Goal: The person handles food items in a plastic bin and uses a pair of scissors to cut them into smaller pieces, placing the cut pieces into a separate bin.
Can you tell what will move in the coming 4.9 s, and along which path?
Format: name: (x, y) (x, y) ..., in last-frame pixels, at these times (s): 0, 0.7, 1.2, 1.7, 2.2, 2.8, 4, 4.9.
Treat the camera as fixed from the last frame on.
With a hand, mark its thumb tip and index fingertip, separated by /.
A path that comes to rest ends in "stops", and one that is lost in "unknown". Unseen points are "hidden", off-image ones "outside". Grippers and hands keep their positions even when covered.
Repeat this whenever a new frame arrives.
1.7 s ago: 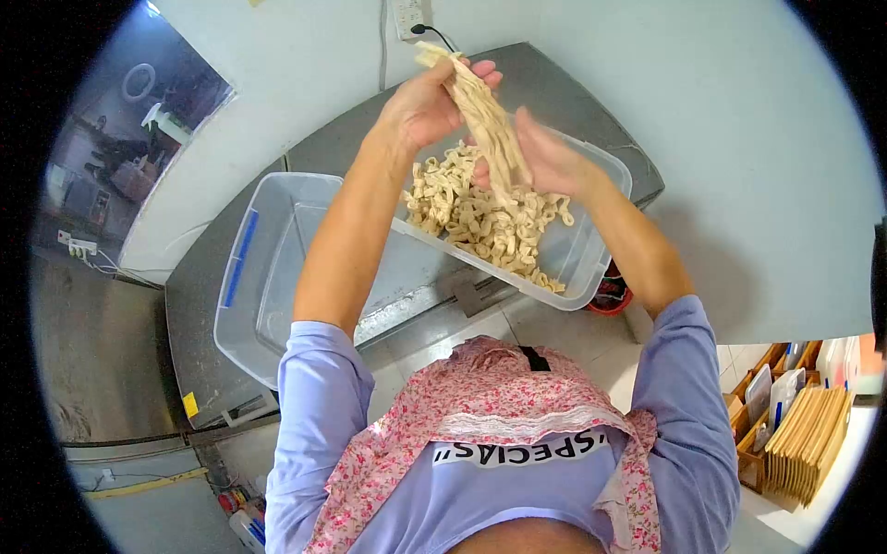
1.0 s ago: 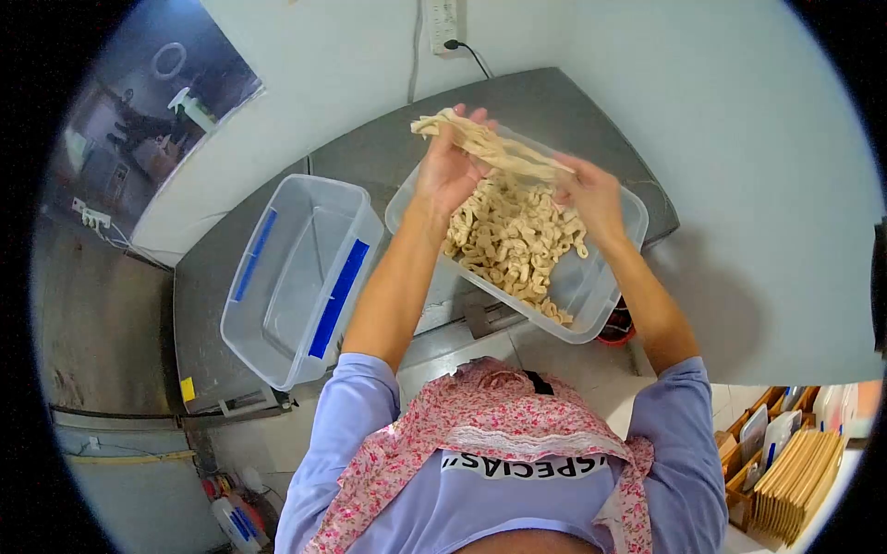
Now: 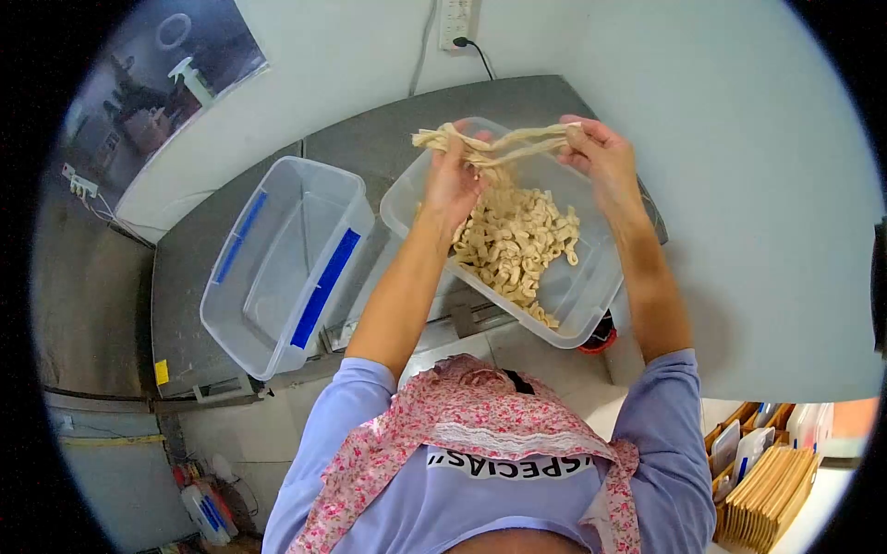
bunch of beige tofu skin strips: (493, 147) (514, 163) (523, 197) (541, 217) (568, 218) (540, 232) (545, 542) (496, 523)
left hand: (452, 133)/(463, 126) (483, 156)/(502, 161) (529, 173)/(539, 172) (549, 197)/(558, 195) (560, 222)/(570, 228) (523, 230)/(539, 251) (550, 542)/(547, 542) (501, 523)/(497, 526)
right hand: (571, 129)/(562, 121) (554, 106)/(548, 104) (550, 160)/(533, 141) (564, 174)/(553, 158) (606, 180)/(603, 174) (556, 209)/(561, 201) outside/(564, 547) outside

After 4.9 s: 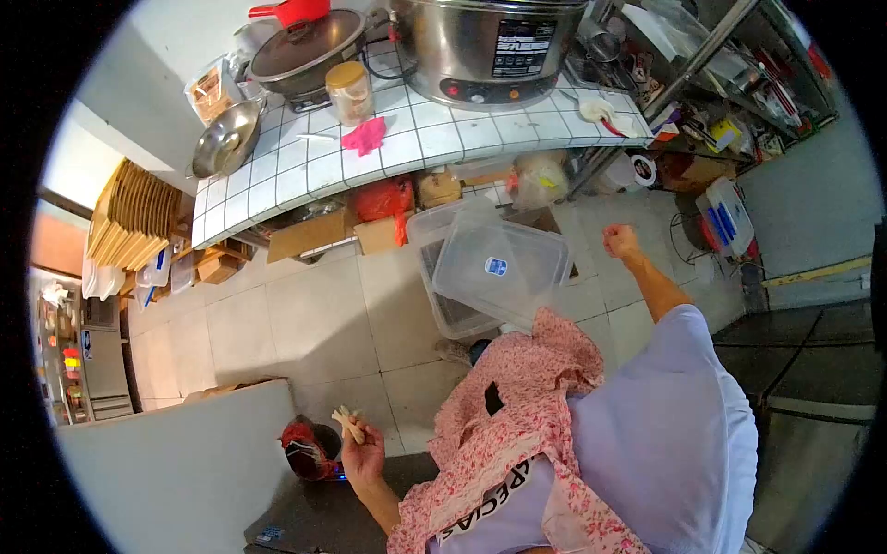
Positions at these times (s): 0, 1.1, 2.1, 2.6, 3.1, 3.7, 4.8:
bunch of beige tofu skin strips: (349, 424) (481, 358) (494, 335) (494, 334) (467, 364) outside outside
red-handled scissors: (601, 118) (601, 118) (599, 106) (620, 98) (605, 128) (402, 491) outside
left hand: (343, 427)/(348, 416) (476, 360)/(471, 350) (490, 339)/(487, 328) (490, 337)/(490, 326) (471, 371)/(465, 356) outside outside
right hand: (605, 231)/(603, 233) (638, 106)/(639, 109) (610, 102)/(603, 109) (630, 102)/(619, 101) (628, 163)/(599, 136) (428, 494)/(405, 493) outside

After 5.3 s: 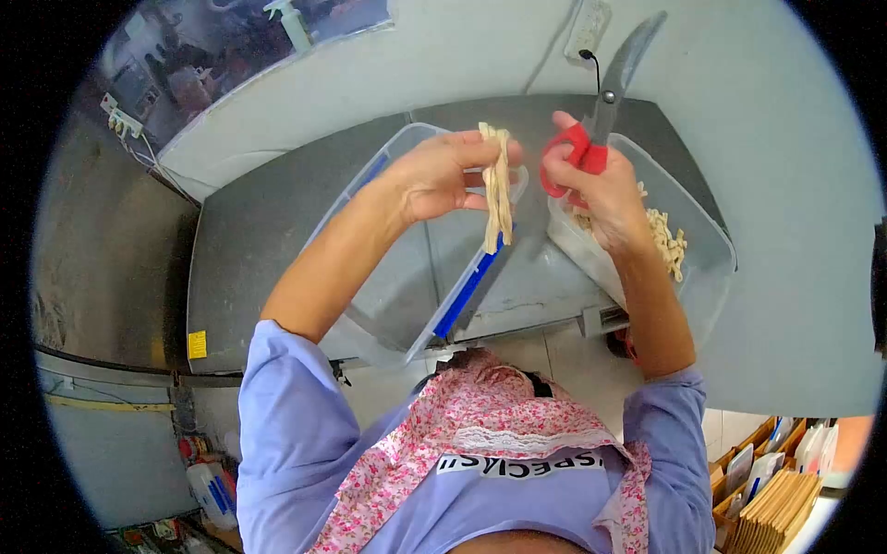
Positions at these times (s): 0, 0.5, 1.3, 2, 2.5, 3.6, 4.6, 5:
bunch of beige tofu skin strips: (498, 184) (473, 141) (457, 144) (427, 152) (382, 173) (394, 169) (383, 152) (389, 168)
red-handled scissors: (599, 125) (486, 94) (444, 88) (460, 85) (498, 166) (467, 194) (455, 145) (449, 147)
left hand: (503, 142)/(516, 152) (471, 115)/(475, 113) (437, 143)/(422, 129) (414, 144)/(409, 142) (389, 167)/(380, 167) (403, 157)/(396, 154) (362, 160)/(372, 146) (373, 160)/(397, 151)
right hand: (550, 166)/(560, 124) (475, 144)/(518, 76) (453, 133)/(445, 88) (461, 97)/(471, 73) (507, 187)/(489, 172) (480, 221)/(472, 222) (505, 122)/(454, 172) (487, 109)/(442, 166)

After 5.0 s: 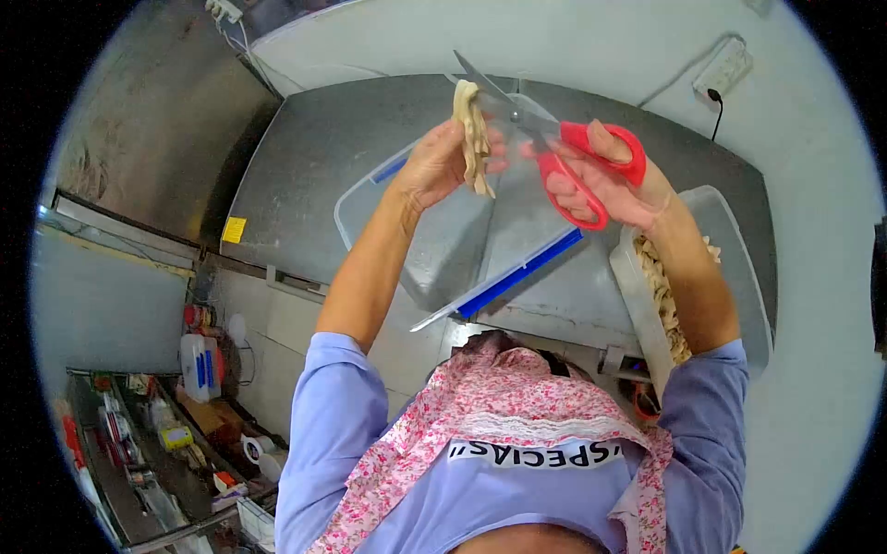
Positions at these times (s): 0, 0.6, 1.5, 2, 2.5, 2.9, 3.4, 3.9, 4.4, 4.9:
bunch of beige tofu skin strips: (473, 133) (476, 131) (482, 128) (494, 171) (494, 189) (502, 193) (507, 198) (501, 200) (518, 219) (518, 219)
red-handled scissors: (542, 137) (547, 141) (554, 152) (589, 194) (592, 233) (585, 225) (588, 229) (599, 229) (624, 145) (620, 176)
left hand: (458, 119)/(488, 118) (463, 114)/(494, 118) (487, 127)/(503, 129) (497, 151)/(517, 164) (489, 138)/(529, 170) (495, 136)/(539, 172) (497, 135)/(537, 172) (495, 138)/(532, 169) (464, 112)/(476, 120) (278, 156)/(297, 134)
right hand: (597, 113)/(527, 153) (591, 139)/(534, 161) (599, 165)/(544, 167) (599, 212)/(580, 198) (615, 264)/(596, 248) (610, 258)/(588, 239) (613, 266)/(589, 232) (624, 265)/(600, 232) (620, 162)/(628, 155) (609, 192)/(617, 194)

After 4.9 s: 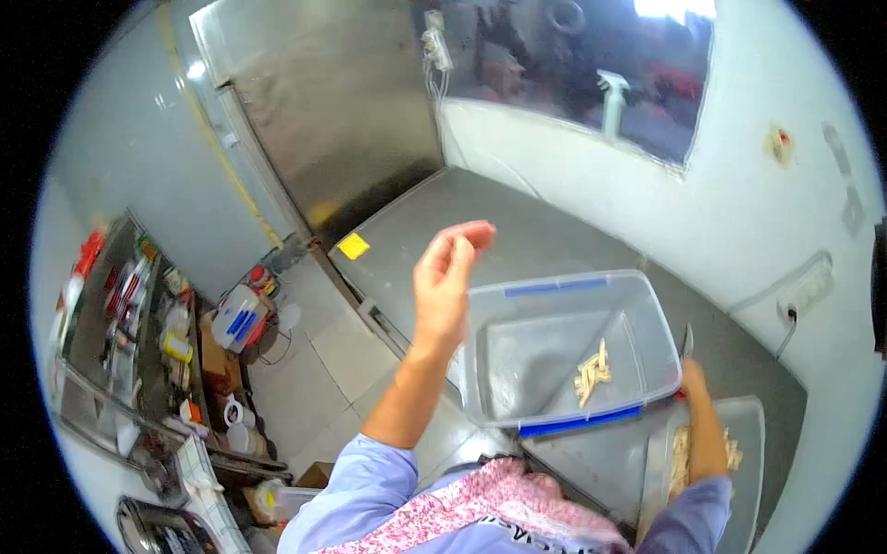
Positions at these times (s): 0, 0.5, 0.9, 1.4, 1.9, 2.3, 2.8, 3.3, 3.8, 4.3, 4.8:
bunch of beige tofu skin strips: hidden hidden hidden hidden (705, 467) (745, 450) (725, 376) (655, 349) (639, 349) (640, 347) (623, 345)
red-handled scissors: (686, 363) (678, 375) (673, 380) stops
left hand: (469, 238)/(486, 229) (561, 308)/(572, 312) (597, 324)/(601, 328) (701, 409)/(699, 411) (702, 451)/(706, 448) (754, 436)/(751, 440) (727, 369)/(728, 385) (655, 342)/(669, 339) (642, 344)/(659, 323) (624, 352)/(645, 341) (615, 347)/(628, 352)
right hand: (671, 374)/(677, 378) (664, 374)/(673, 372) (730, 366)/(730, 362) (698, 481)/(705, 472) (718, 480)/(722, 470) (761, 447)/(764, 439) (775, 334)/(771, 330) (704, 313)/(698, 303) (671, 319)/(665, 303) (661, 344)/(650, 320) (657, 321)/(652, 315)

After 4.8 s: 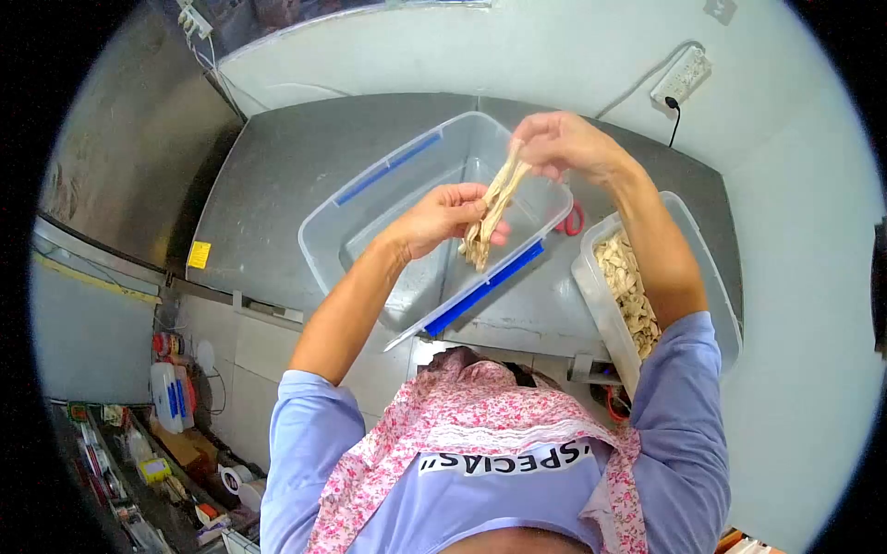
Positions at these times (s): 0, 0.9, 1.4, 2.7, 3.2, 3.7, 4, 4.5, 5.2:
bunch of beige tofu skin strips: (498, 198) (427, 191) (436, 206) (468, 204) (444, 150) (456, 143) (455, 135) (467, 182) (518, 227)
red-handled scissors: (571, 208) (570, 202) (572, 185) (551, 220) (541, 159) (543, 157) (536, 163) (595, 185) (587, 174)
left hand: (489, 203)/(507, 202) (422, 180)/(433, 155) (427, 197)/(423, 169) (450, 139)/(487, 173) (408, 112)/(479, 127) (457, 139)/(477, 140) (464, 148)/(476, 150) (470, 196)/(474, 200) (521, 221)/(522, 221)
right hand: (524, 156)/(515, 152) (550, 215)/(557, 219) (564, 191)/(566, 192) (586, 259)/(553, 226) (616, 188)/(543, 177) (594, 165)/(541, 174) (591, 174)/(533, 177) (611, 210)/(588, 195) (573, 188)/(576, 182)

